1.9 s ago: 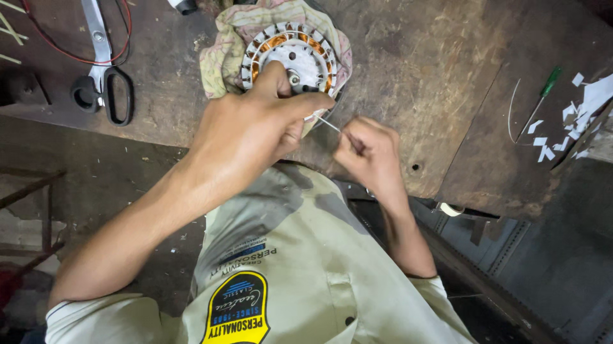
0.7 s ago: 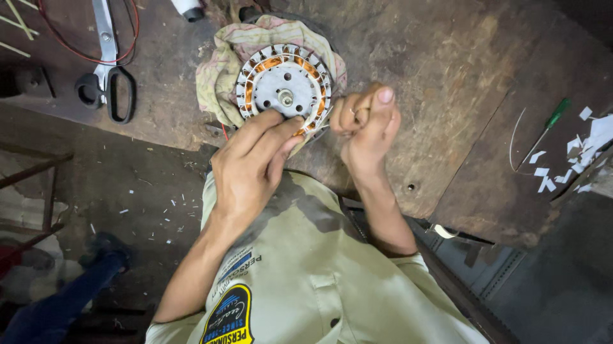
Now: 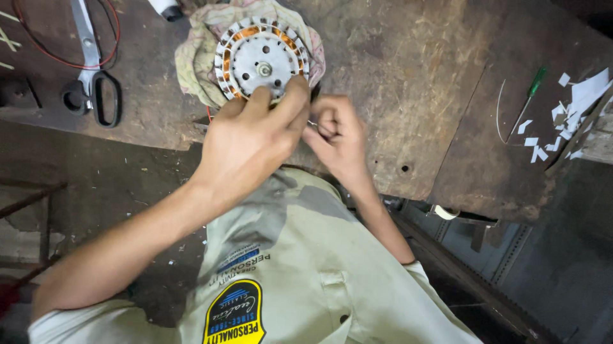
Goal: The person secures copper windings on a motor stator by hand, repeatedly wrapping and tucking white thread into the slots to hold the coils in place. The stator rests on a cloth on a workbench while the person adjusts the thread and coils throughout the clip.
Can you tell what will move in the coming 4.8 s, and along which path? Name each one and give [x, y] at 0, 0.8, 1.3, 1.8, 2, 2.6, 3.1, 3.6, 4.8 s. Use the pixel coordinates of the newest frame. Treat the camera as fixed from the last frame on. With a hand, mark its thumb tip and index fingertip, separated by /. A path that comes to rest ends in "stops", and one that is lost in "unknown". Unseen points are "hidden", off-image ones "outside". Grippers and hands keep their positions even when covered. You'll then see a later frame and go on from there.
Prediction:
white binding thread: [312, 123] [311, 113] [310, 106] [310, 113] [308, 112] [311, 112] [310, 106] [293, 113] [294, 100]
left hand: [285, 126]/[294, 98] [299, 118]/[303, 86] [272, 147]/[289, 128] [273, 142]/[283, 124] [261, 144]/[276, 106] [268, 130]/[271, 105] [265, 128]/[272, 116] [270, 122]/[272, 115] [270, 140]/[268, 107]
right hand: [304, 121]/[319, 107] [302, 123]/[306, 104] [299, 110]/[305, 97] [299, 112]/[317, 114] [303, 117]/[314, 111] [301, 111]/[315, 113] [302, 114]/[311, 105] [303, 112]/[313, 107] [304, 107]/[306, 93]

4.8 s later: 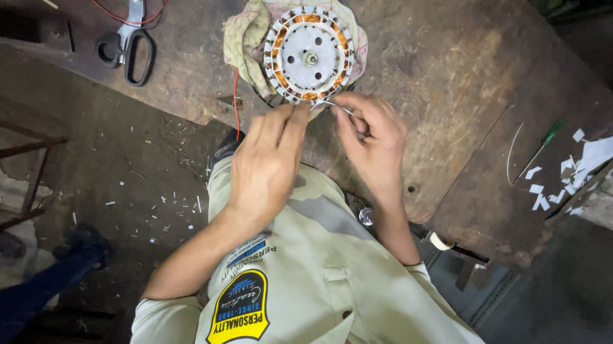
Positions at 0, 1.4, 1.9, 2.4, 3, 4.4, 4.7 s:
white binding thread: [329, 103] [338, 105] [325, 111] [322, 120] [333, 111] [358, 114] [350, 112]
left hand: [297, 139]/[303, 106] [290, 133]/[302, 107] [304, 120]/[306, 111] [287, 127]/[307, 113] [288, 136]/[310, 121] [345, 119]/[354, 101] [342, 120]/[355, 105]
right hand: [336, 112]/[341, 99] [335, 112]/[339, 102] [339, 123]/[333, 113] [340, 119]/[333, 116] [347, 118]/[340, 113] [343, 122]/[344, 119] [340, 122]/[348, 114]

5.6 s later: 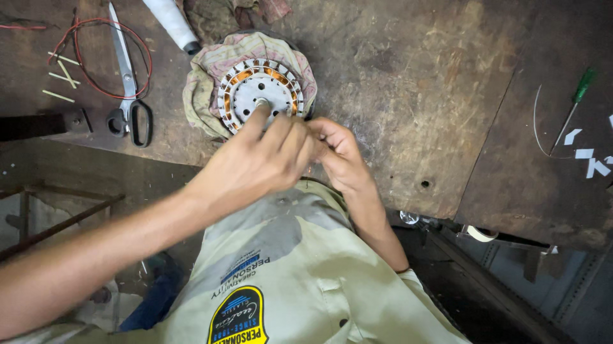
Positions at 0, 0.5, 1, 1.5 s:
white binding thread: [319, 137] [304, 131] [314, 143] [300, 128]
left hand: [289, 153]/[293, 133] [225, 100]/[234, 67] [288, 143]/[301, 129] [289, 129]/[298, 122]
right hand: [311, 144]/[304, 131] [300, 146]/[305, 142] [303, 143]/[306, 137] [295, 157]/[288, 139]

